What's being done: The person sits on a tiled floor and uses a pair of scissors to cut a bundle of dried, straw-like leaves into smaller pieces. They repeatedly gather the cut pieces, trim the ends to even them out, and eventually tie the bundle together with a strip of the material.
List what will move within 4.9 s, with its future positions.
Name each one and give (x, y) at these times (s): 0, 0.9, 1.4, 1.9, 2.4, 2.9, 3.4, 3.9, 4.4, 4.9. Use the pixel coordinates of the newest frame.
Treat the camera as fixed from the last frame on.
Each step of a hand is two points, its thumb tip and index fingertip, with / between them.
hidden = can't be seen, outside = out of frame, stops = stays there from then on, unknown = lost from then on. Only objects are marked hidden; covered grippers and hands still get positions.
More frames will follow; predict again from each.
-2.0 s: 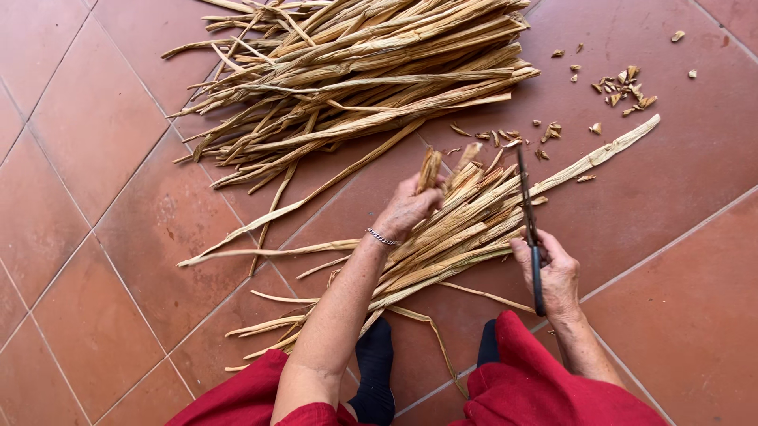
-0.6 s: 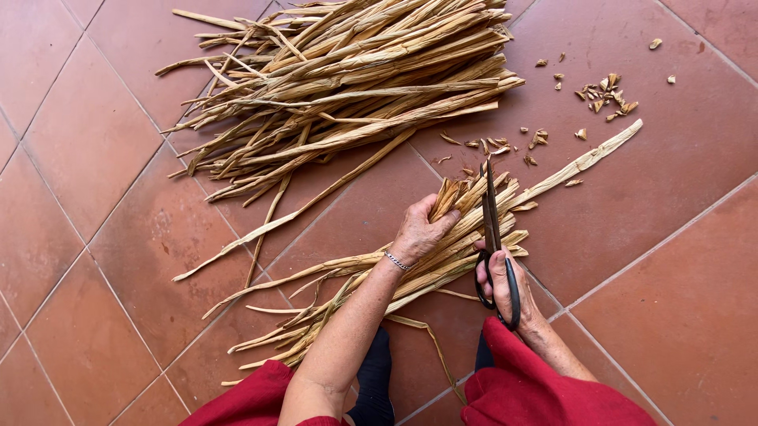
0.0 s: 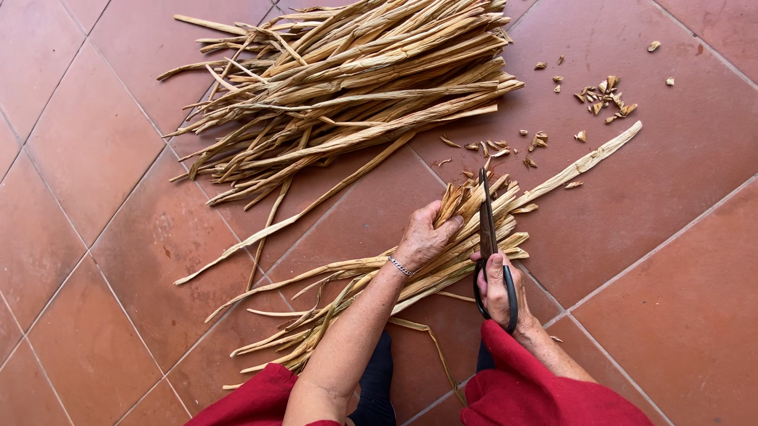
black-handled scissors: (490, 250) (488, 252) (487, 251) (489, 247) (526, 236) (504, 255) (498, 245) (494, 248) (497, 260) (492, 254)
bunch of dried straw stalks: (429, 234) (425, 230) (425, 230) (426, 231) (404, 225) (421, 221) (419, 230) (423, 234) (406, 226) (413, 229)
left hand: (460, 219)/(458, 211) (453, 212)/(452, 206) (453, 215)/(453, 205) (453, 218)/(454, 205) (429, 203)/(423, 202) (448, 207)/(444, 200) (449, 221)/(448, 214) (456, 221)/(453, 216) (431, 210)/(423, 205) (442, 208)/(442, 197)
right hand: (496, 254)/(474, 257) (491, 256)/(475, 261) (496, 260)/(474, 258) (497, 258)/(472, 252) (533, 239)/(506, 243) (511, 260)/(488, 264) (500, 253)/(485, 246) (496, 256)/(487, 254) (508, 253)/(484, 272) (497, 261)/(481, 256)

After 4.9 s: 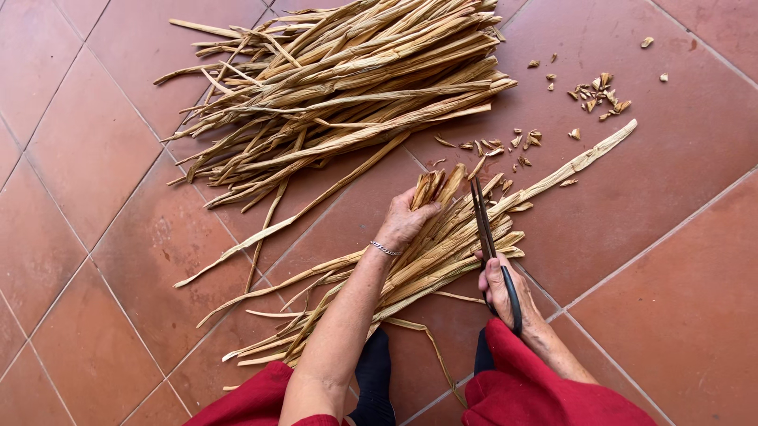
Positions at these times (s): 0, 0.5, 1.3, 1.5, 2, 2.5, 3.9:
bunch of dried straw stalks: (410, 228) (419, 240) (409, 235) (408, 235) (419, 242) (405, 235) (421, 245)
left hand: (439, 207)/(438, 195) (452, 216)/(455, 216) (434, 229)/(423, 219) (437, 229)/(430, 218) (455, 228)/(450, 225) (430, 225)/(430, 207) (454, 223)/(453, 212)
right hand: (493, 259)/(478, 254) (487, 256)/(473, 251) (500, 266)/(476, 281) (497, 267)/(476, 277) (491, 257)/(472, 256) (505, 261)/(483, 275) (506, 257)/(487, 261)

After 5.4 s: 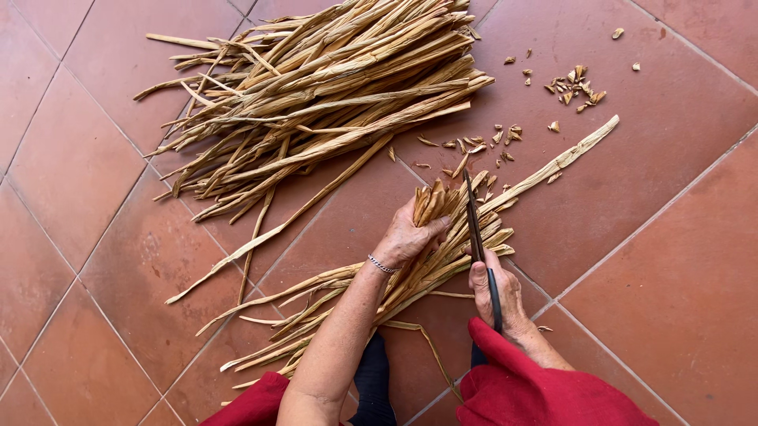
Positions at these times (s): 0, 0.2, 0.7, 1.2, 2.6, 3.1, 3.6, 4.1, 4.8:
black-handled scissors: (478, 251) (482, 248) (484, 248) (486, 249) (473, 251) (471, 249) (469, 266) (477, 283) (480, 254)
bunch of dried straw stalks: (415, 243) (415, 242) (415, 243) (414, 244) (404, 243) (410, 245) (392, 244) (411, 240) (408, 246)
left hand: (449, 219)/(444, 205) (447, 218)/(443, 219) (449, 217)/(444, 219) (448, 224)/(445, 225) (432, 220)/(426, 201) (436, 224)/(432, 203) (427, 220)/(417, 200) (429, 229)/(425, 212) (435, 229)/(433, 210)
right hand: (477, 264)/(471, 247) (486, 261)/(472, 244) (488, 255)/(470, 259) (501, 256)/(471, 257) (477, 259)/(462, 250) (479, 257)/(461, 255) (473, 270)/(461, 284) (484, 287)/(469, 295) (479, 258)/(465, 263)

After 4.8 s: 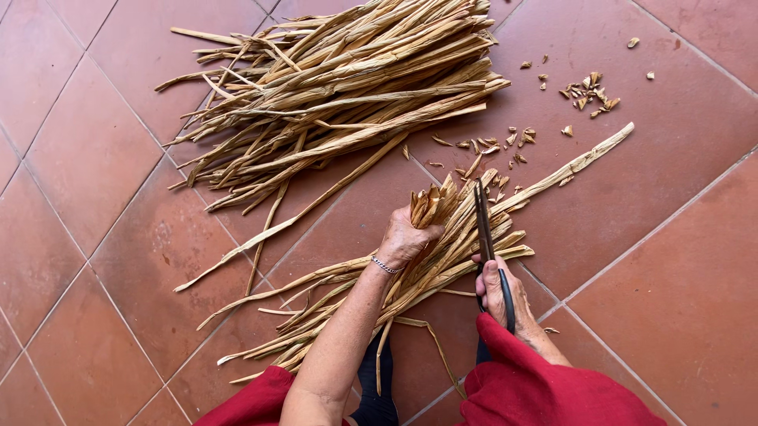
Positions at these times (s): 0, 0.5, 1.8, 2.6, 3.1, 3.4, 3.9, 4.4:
black-handled scissors: (488, 256) (484, 249) (473, 277) (463, 278) (457, 276) (450, 282) (454, 284) (545, 260)
bunch of dried straw stalks: (416, 245) (418, 247) (28, 205) (312, 203) (212, 74) (322, 80) (328, 88) (328, 88)
bunch of dried straw stalks: hidden hidden hidden hidden hidden hidden (422, 267) (429, 235)
left hand: (444, 229)/(443, 210) (447, 234)/(446, 221) (133, 98)/(110, 103) (375, 175)/(376, 157) (306, 6)/outside (444, 36)/outside (445, 32)/outside (447, 209)/(441, 208)
right hand: (487, 259)/(472, 264) (487, 256)/(473, 263) (472, 281)/(475, 296) (463, 288)/(469, 290) (460, 289)/(466, 286) (454, 295)/(461, 292) (455, 300)/(457, 295) (548, 271)/(525, 250)

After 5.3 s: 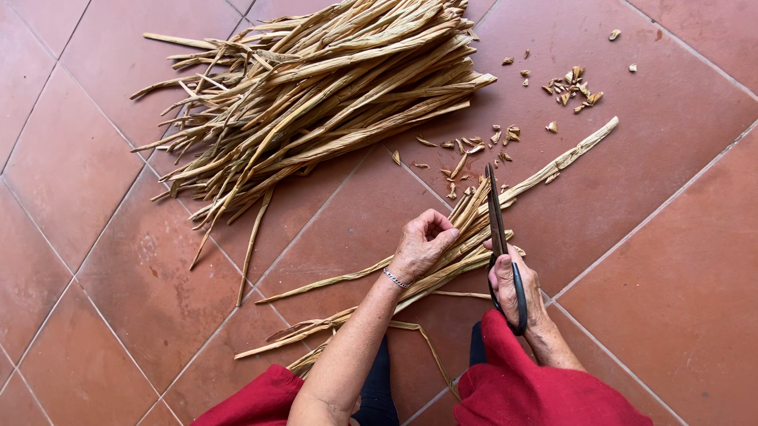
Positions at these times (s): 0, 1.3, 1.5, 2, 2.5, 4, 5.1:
black-handled scissors: (500, 248) (507, 254) (505, 255) (497, 261) (497, 260) (516, 257) (495, 259)
bunch of dried straw stalks: (441, 240) (422, 238) (419, 228) (422, 245) (423, 236) (418, 234) (424, 238)
left hand: (456, 232)/(449, 230) (438, 225)/(437, 223) (433, 221)/(431, 218) (441, 235)/(433, 226) (444, 229)/(436, 225) (442, 229)/(433, 220) (448, 228)/(449, 228)
right hand: (503, 255)/(487, 244) (513, 257)/(490, 254) (512, 258)/(490, 255) (501, 269)/(483, 269) (504, 267)/(485, 266) (529, 259)/(499, 261) (498, 265)/(485, 261)

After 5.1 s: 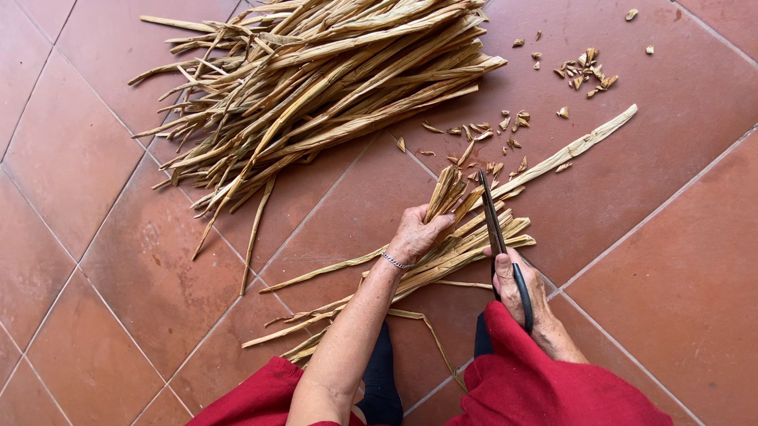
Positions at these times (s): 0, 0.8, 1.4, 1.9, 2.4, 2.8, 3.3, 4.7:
black-handled scissors: (499, 248) (492, 300) (507, 260) (500, 251) (494, 254) (495, 251) (550, 251) (508, 250)
bunch of dried straw stalks: (426, 227) (416, 255) (416, 223) (433, 230) (433, 229) (434, 232) (451, 231) (434, 236)
left hand: (451, 217)/(452, 217) (427, 258)/(418, 246) (442, 204)/(442, 203) (463, 219)/(459, 212) (463, 219)/(458, 213) (464, 222)/(459, 217) (479, 226)/(467, 212) (461, 222)/(461, 218)
right hand: (502, 255)/(488, 251) (491, 314)/(484, 318) (508, 274)/(496, 251) (503, 265)/(489, 241) (497, 266)/(487, 240) (501, 260)/(486, 252) (560, 257)/(528, 250) (516, 259)/(493, 252)

